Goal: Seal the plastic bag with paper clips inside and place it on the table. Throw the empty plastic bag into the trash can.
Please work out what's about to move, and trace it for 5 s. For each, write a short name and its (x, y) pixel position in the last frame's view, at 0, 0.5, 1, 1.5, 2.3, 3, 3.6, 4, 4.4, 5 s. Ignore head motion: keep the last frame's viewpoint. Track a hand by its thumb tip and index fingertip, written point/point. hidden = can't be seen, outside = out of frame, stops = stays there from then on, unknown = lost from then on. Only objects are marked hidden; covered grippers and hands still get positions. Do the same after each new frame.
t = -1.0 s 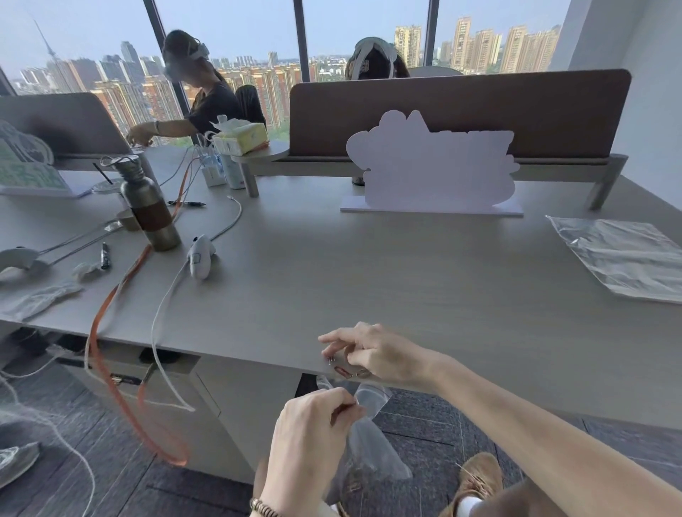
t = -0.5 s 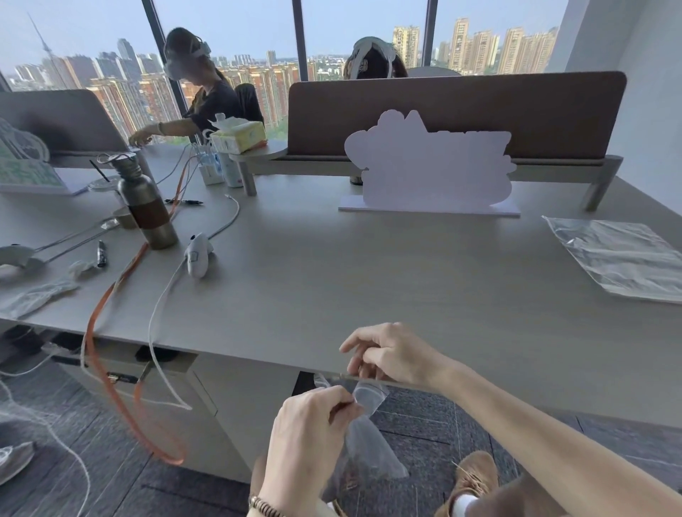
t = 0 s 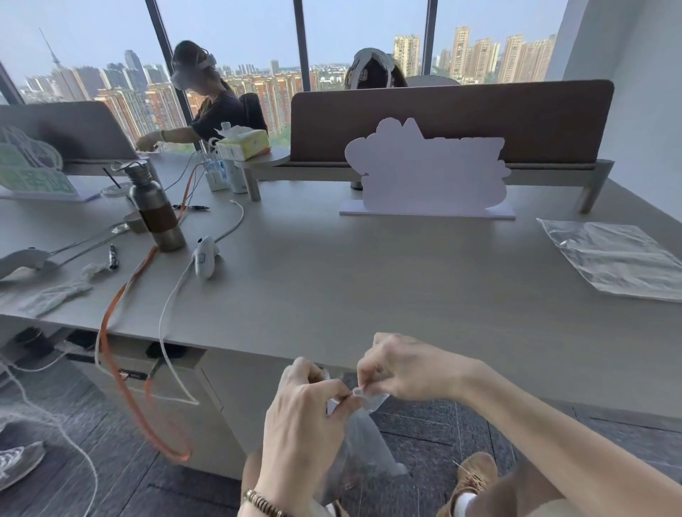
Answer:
bunch of colored paper clips: (400, 452) outside (544, 366) (448, 207) (462, 215) (468, 219) (470, 219) (473, 223) (489, 223) hidden
clear zip bag with red seal line: (360, 446) (425, 381) (475, 298) (441, 226) (450, 233) (455, 236) (457, 239) (454, 239) (453, 246) (453, 246)
left hand: (369, 398)/(353, 398) (384, 354)/(345, 343) (424, 197)/(417, 188) (408, 145)/(408, 144) (429, 146)/(425, 151) (452, 153)/(449, 152) (460, 155)/(461, 155) (452, 154)/(455, 155) (484, 130)/(484, 97) (598, 243)/(595, 239)
right hand: (365, 389)/(365, 393) (474, 290)/(469, 312) (614, 157)/(607, 154) (529, 151)/(530, 124) (494, 151)/(495, 144) (485, 154)/(491, 155) (474, 157)/(479, 158) (480, 154)/(483, 163) (529, 132)/(520, 132) (660, 251)/(680, 262)

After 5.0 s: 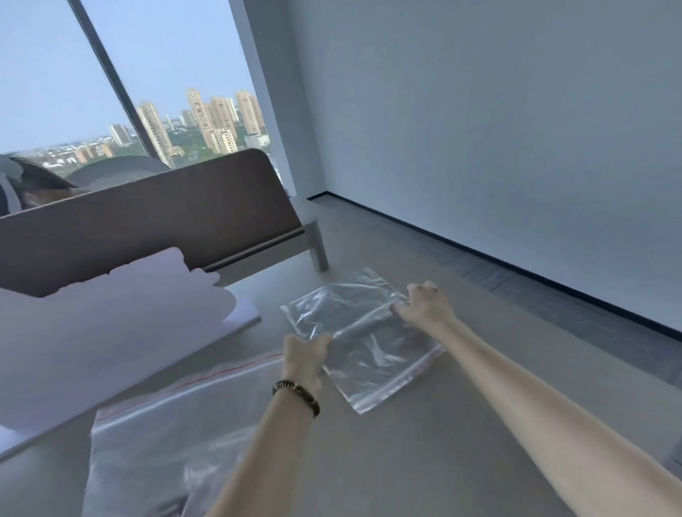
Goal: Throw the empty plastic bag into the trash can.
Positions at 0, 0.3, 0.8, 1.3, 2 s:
empty clear plastic bag: (364, 338) (390, 346) outside outside outside
left hand: (335, 340)/(330, 338) (352, 330)/(345, 332) (614, 388)/(602, 378) outside outside
right hand: (391, 306)/(410, 303) (404, 303)/(411, 308) outside outside outside

